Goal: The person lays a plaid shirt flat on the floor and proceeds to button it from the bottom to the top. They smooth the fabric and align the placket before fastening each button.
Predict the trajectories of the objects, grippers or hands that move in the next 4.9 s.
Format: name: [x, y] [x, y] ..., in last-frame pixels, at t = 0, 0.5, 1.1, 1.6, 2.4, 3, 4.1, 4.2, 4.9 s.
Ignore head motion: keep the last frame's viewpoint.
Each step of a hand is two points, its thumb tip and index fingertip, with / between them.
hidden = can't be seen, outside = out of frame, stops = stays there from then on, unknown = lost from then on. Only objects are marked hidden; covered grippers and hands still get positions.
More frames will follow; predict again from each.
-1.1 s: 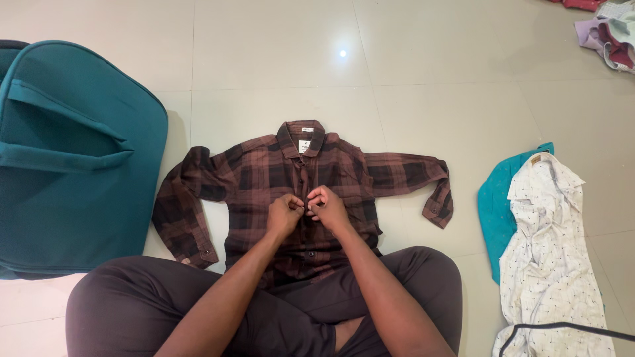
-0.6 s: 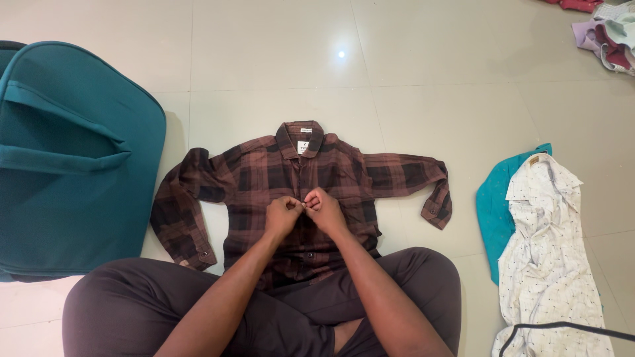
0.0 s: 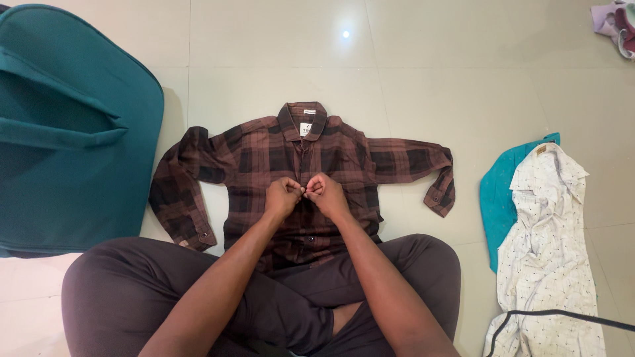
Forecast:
brown and black plaid shirt: [303, 182] [303, 183] [302, 183] [302, 183] [301, 190] [302, 195] stops
left hand: [303, 188]/[300, 190] [301, 191]/[296, 182] [300, 191]/[293, 180] [300, 191]/[292, 181] [301, 202]/[269, 173] [304, 212]/[274, 177] [295, 184]/[297, 182] stops
right hand: [307, 195]/[310, 188] [307, 196]/[307, 188] [308, 193]/[307, 187] [307, 195]/[307, 187] [314, 209]/[341, 170] [323, 201]/[342, 178] [313, 186]/[319, 180] [314, 185]/[320, 180] [311, 183]/[315, 177]

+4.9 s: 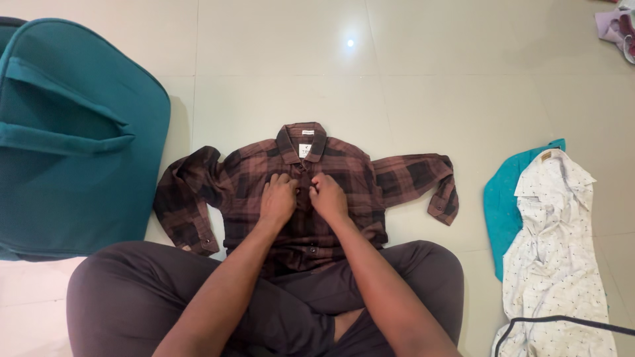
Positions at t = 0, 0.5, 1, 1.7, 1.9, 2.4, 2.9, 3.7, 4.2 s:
left hand: [295, 190]/[297, 189] [295, 188]/[295, 186] [302, 188]/[301, 186] [300, 188]/[294, 178] [300, 188]/[294, 178] [296, 185]/[289, 179] [300, 190]/[298, 179] [297, 187]/[295, 179] [302, 186]/[302, 180]

